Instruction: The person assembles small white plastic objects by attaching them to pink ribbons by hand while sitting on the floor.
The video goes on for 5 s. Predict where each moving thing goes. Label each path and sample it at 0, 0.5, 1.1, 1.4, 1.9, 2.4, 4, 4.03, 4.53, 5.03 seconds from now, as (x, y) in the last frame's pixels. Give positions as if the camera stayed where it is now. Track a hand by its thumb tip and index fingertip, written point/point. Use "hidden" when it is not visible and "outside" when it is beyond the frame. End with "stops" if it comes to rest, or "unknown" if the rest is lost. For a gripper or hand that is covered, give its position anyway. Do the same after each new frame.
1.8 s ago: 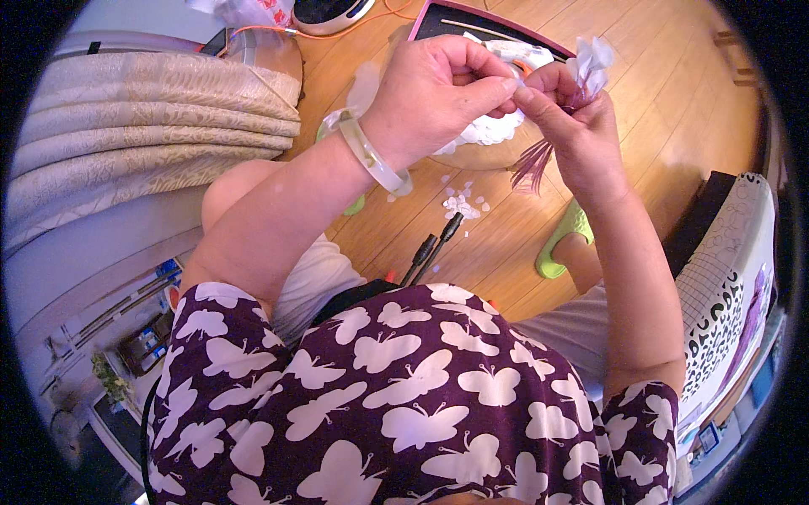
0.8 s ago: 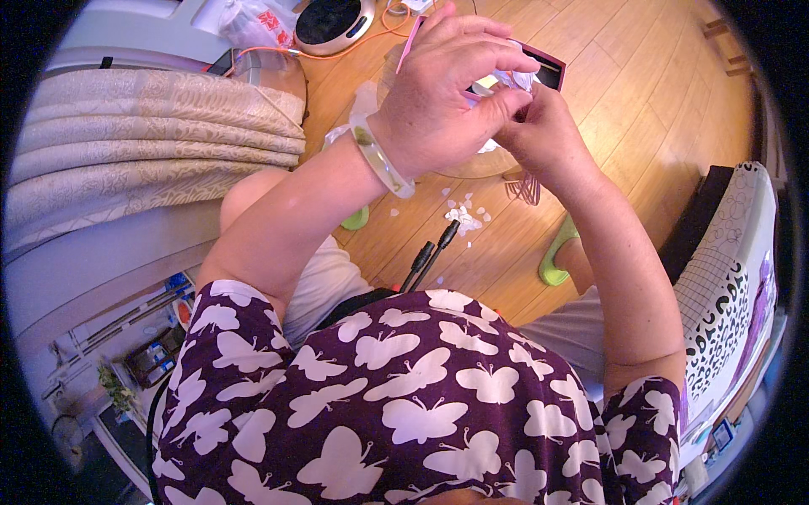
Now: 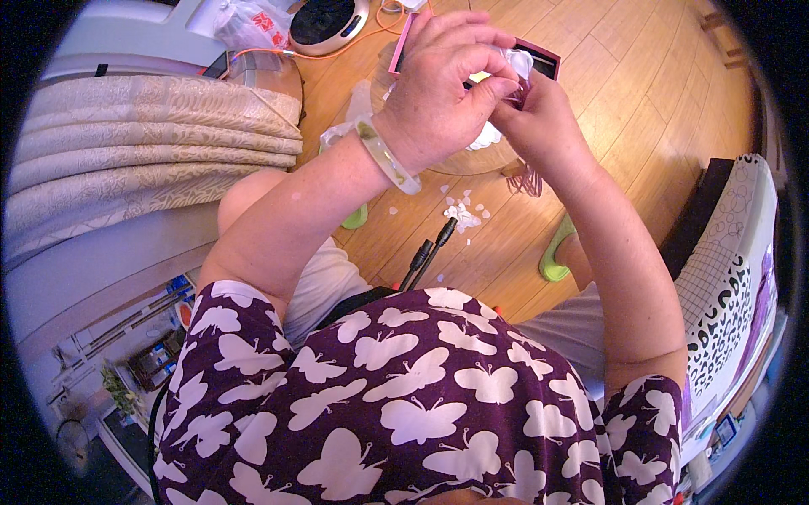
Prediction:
bunch of pink stems with white petals: (520, 101) (542, 89) (549, 92) (546, 95) (561, 92) (581, 97) (542, 69) stops
left hand: (510, 82)/(505, 75) (474, 66)/(477, 66) (483, 68)/(490, 83) (482, 69)/(487, 81) (474, 71)/(478, 79) (463, 132)/(461, 117) (514, 121)/(512, 120) (515, 122)/(513, 121) (527, 125)/(526, 124) (532, 126)/(530, 126)
right hand: (482, 97)/(492, 88) (500, 74)/(496, 79) (545, 49)/(499, 53) (577, 57)/(499, 46) (509, 74)/(508, 79) (532, 78)/(527, 82) (515, 67)/(521, 75) stops

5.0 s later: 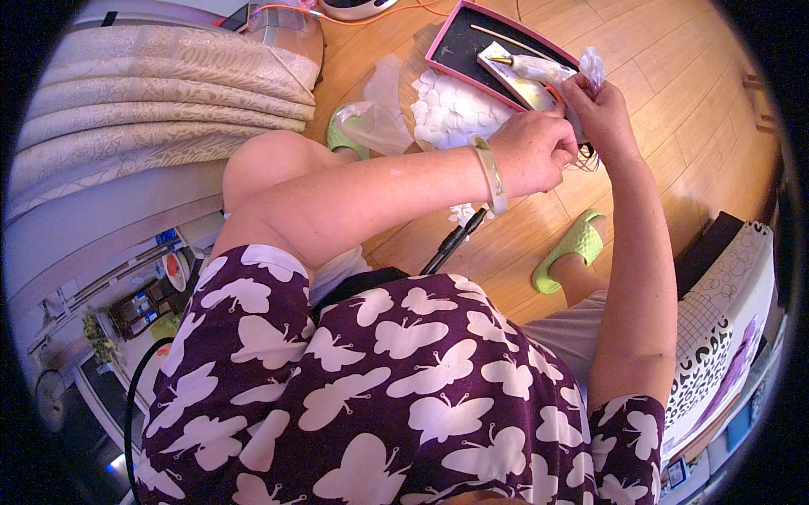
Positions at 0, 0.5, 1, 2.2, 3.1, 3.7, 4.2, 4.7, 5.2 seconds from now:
left hand: (568, 154)/(565, 152) (571, 156)/(568, 154) (571, 156)/(569, 154) (478, 57)/(476, 55) (475, 53)/(472, 54) (478, 56)/(474, 55) (481, 57)/(478, 57) (475, 54)/(475, 54) (479, 62)/(477, 60)

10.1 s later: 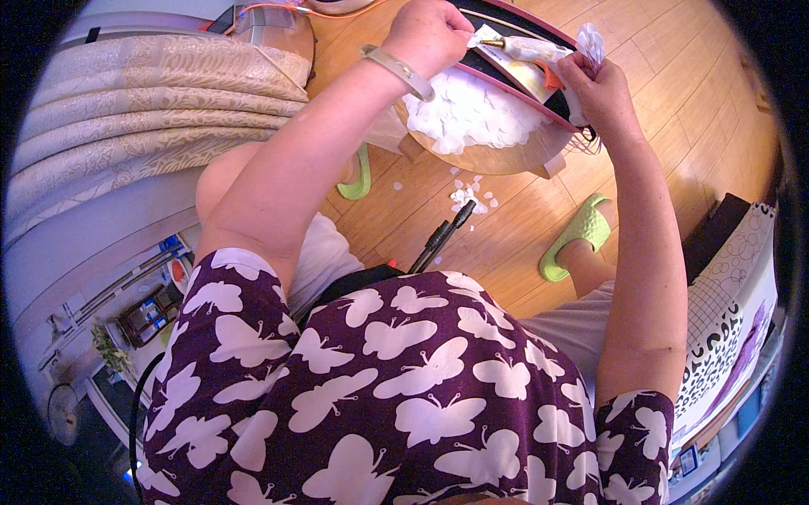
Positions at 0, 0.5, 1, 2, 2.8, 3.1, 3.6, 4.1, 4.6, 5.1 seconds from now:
bunch of pink stems with white petals: (592, 69) (603, 79) (611, 131) (599, 131) (604, 128) (606, 129) stops
small white petal: (474, 40) (496, 46) (523, 109) (528, 111) (537, 119) (541, 113) (545, 117) (544, 110) (543, 101) (541, 92)
white hot glue gun with orange trigger: (537, 50) (545, 54) (553, 57) stops
left hand: (466, 37)/(467, 36) (489, 43)/(488, 40) (520, 100)/(518, 96) (524, 103)/(523, 102) (509, 116)/(526, 110) (519, 121)/(528, 114) (529, 126)/(534, 119) (535, 107)/(533, 106) (532, 99)/(530, 96) (532, 90)/(526, 89)
right hand: (561, 62)/(564, 70) (571, 66)/(575, 75) (560, 113)/(560, 120) (547, 114)/(551, 121) (558, 115)/(558, 126) (558, 114)/(557, 127) (557, 114)/(558, 129) (560, 109)/(553, 122) (562, 106)/(553, 107) (562, 106)/(552, 104)

